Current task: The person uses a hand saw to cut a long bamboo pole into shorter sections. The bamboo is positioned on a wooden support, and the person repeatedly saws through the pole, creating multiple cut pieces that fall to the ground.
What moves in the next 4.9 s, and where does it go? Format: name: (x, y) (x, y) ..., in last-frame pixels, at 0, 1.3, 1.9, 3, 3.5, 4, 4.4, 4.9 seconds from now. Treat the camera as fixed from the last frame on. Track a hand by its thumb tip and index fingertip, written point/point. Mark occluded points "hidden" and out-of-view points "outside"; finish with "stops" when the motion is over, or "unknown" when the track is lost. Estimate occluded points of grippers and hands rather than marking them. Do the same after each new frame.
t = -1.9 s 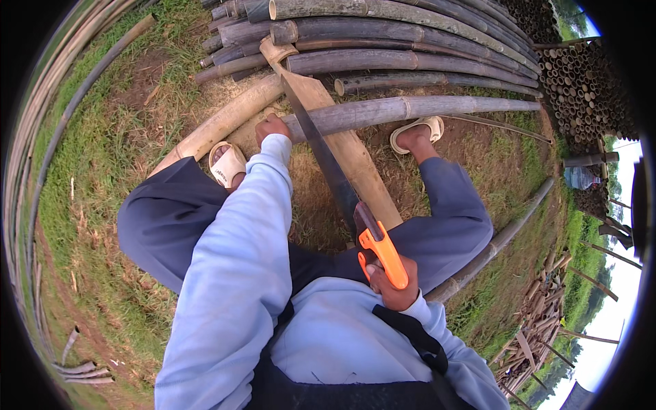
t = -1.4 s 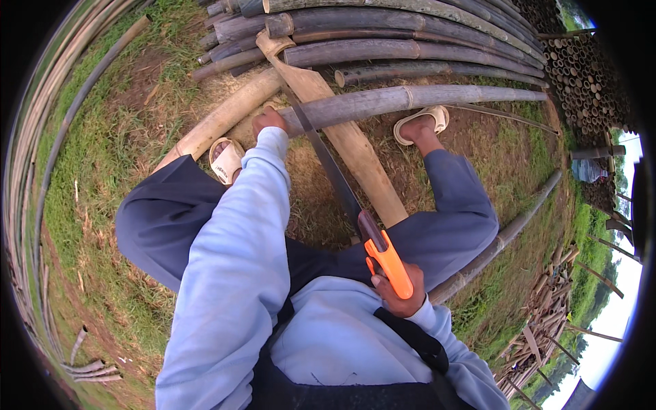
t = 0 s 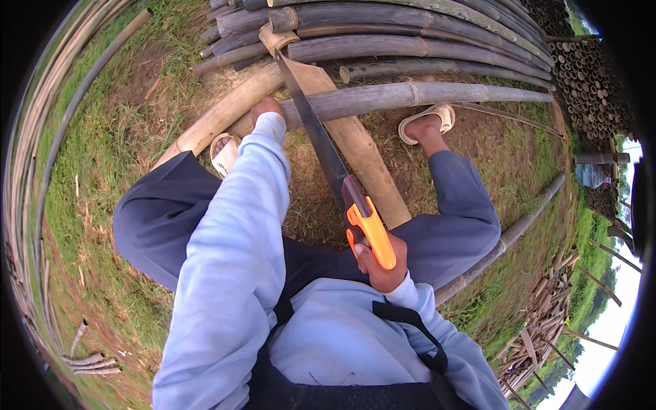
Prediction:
hand saw with orange handle: (335, 172) (342, 185) (318, 122) (336, 159) (339, 165) (341, 170) (353, 194) (350, 196)
left hand: (271, 105)/(269, 106) (273, 106)/(272, 109) (269, 95)/(266, 105) (285, 132)/(275, 104) stops
right hand: (355, 248)/(356, 235) (355, 253)/(356, 243) (341, 203)/(341, 198) (362, 231)/(363, 228) (366, 236)/(366, 231) (359, 237)/(359, 231) (377, 271)/(374, 263) (370, 267)/(369, 257)

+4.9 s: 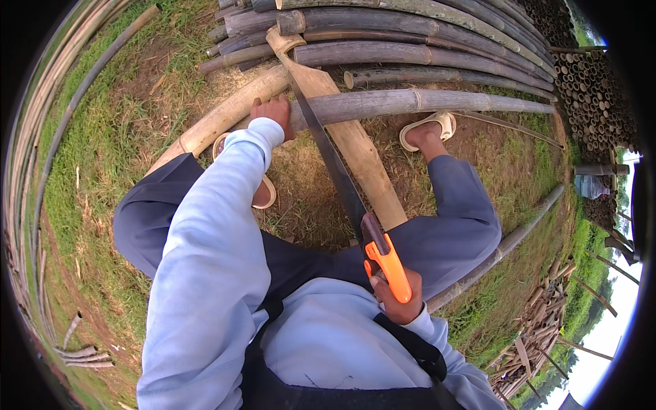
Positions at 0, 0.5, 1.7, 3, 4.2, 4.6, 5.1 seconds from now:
hand saw with orange handle: (351, 200) (354, 192) (313, 114) (342, 171) (314, 115) (334, 155) (337, 160)
right hand: (367, 270)/(366, 261) (374, 265)/(374, 257) (331, 183)/(335, 187) (359, 234)/(359, 224) (330, 186)/(335, 187) (354, 217)/(355, 217) (360, 222)/(360, 221)

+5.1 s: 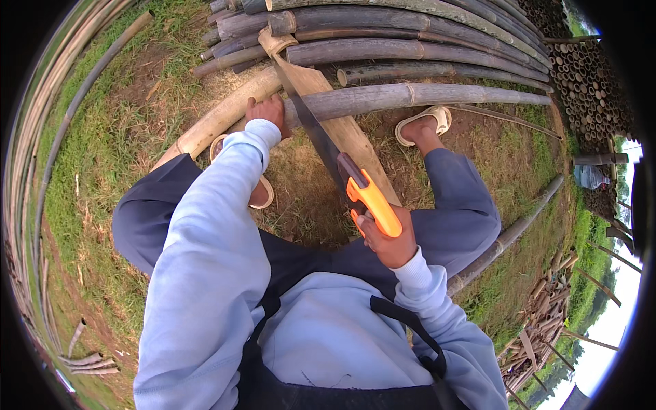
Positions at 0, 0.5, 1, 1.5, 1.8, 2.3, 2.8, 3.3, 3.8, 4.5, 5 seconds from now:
hand saw with orange handle: (331, 157) (330, 160) (338, 173) (338, 175) (312, 135) (343, 196) (340, 192) (341, 190) (334, 178) (334, 176) (326, 159)
right hand: (356, 217)/(356, 216) (352, 221)/(353, 218) (367, 241)/(366, 233) (358, 231)/(356, 223) (328, 199)/(335, 198) (364, 263)/(366, 254) (364, 258)/(364, 251) (364, 259)/(363, 252) (354, 246)/(355, 243) (352, 239)/(355, 234) (348, 221)/(350, 220)

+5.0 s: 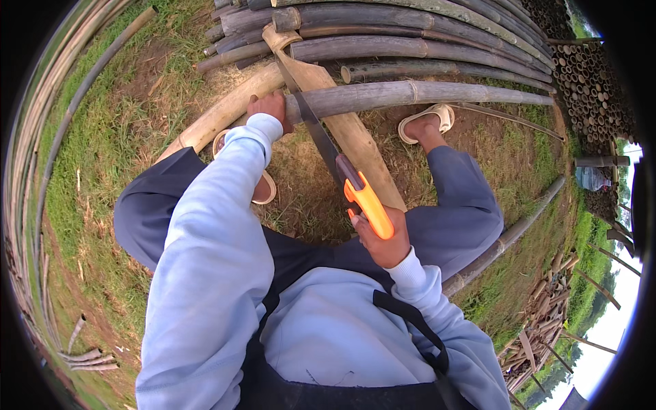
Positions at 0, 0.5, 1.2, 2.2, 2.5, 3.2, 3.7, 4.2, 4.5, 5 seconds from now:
hand saw with orange handle: (330, 155) (338, 168) (319, 123) (319, 142) (335, 169) (347, 183) (349, 189) (356, 191) (323, 135) (316, 122)
left hand: (286, 128)/(276, 103) (285, 126)/(277, 103) (287, 128)/(275, 103) (293, 145)/(277, 110) (289, 141)/(278, 117) (292, 140)/(280, 116) (293, 141)/(281, 119) (298, 141)/(287, 120) (297, 142)/(292, 124) (303, 140)/(293, 116)
right hand: (352, 217)/(353, 216) (363, 233)/(362, 228) (343, 191)/(350, 197) (335, 212)/(340, 196) (350, 244)/(355, 225) (370, 247)/(371, 244) (374, 251)/(374, 245) (385, 262)/(387, 267) (357, 195)/(363, 205) (352, 178)/(356, 186)

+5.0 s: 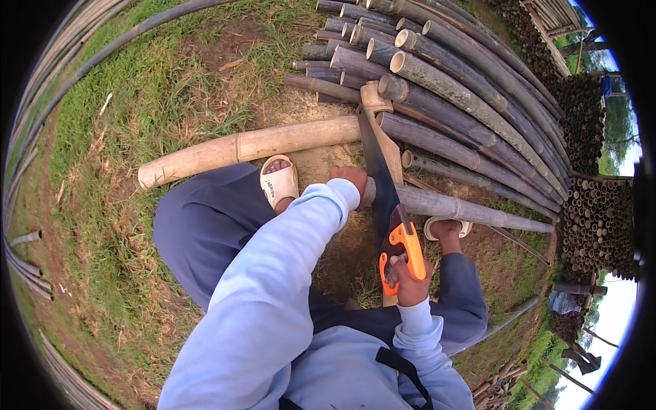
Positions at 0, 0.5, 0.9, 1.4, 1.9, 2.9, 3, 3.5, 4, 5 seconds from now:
hand saw with orange handle: (386, 203) (381, 209) (376, 213) (379, 217) (371, 218) (380, 222) (380, 222) (383, 215) (394, 280) (385, 242)
left hand: (355, 204)/(353, 177) (341, 178)/(332, 174) (344, 119)/(347, 116) (346, 119)/(344, 117) (331, 125)/(337, 116) (323, 185)/(313, 159) (324, 191)/(314, 159) (345, 208)/(346, 171) (348, 200)/(346, 174) (348, 200)/(346, 172)
right hand: (395, 263)/(397, 272) (381, 273)/(383, 266) (379, 284)/(385, 266) (384, 286)/(386, 273) (370, 286)/(377, 271) (366, 287)/(375, 272) (366, 286)/(375, 274) (371, 266)/(374, 261) (395, 339)/(395, 331) (379, 298)/(379, 295)

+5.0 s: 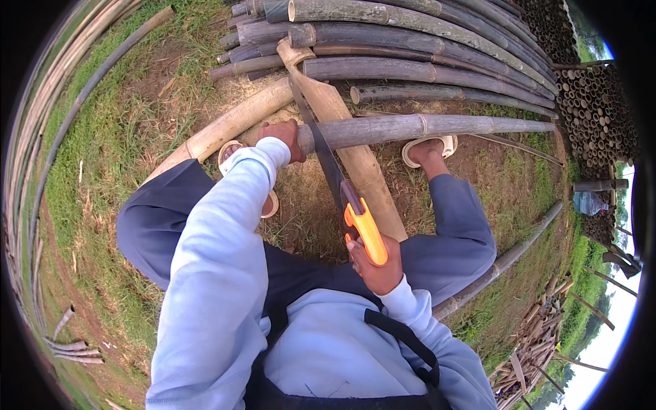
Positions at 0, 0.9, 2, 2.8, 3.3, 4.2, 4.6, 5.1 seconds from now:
hand saw with orange handle: (337, 181) (327, 145) (338, 184) (329, 164) (326, 147) (325, 153) (332, 161) (332, 168)
left hand: (300, 156)/(290, 131) (314, 141)/(295, 119) (286, 123)/(282, 126) (291, 116)/(287, 116) (280, 115)/(277, 113) (278, 107)/(275, 104) (284, 128)/(277, 121) (276, 113)/(274, 111)
right hand: (350, 242)/(352, 239) (342, 192)/(348, 197) (356, 243)/(356, 242) (359, 219)/(364, 229) (338, 207)/(341, 206) (333, 213)/(342, 219) (350, 227)/(354, 227) (346, 234)/(350, 235)

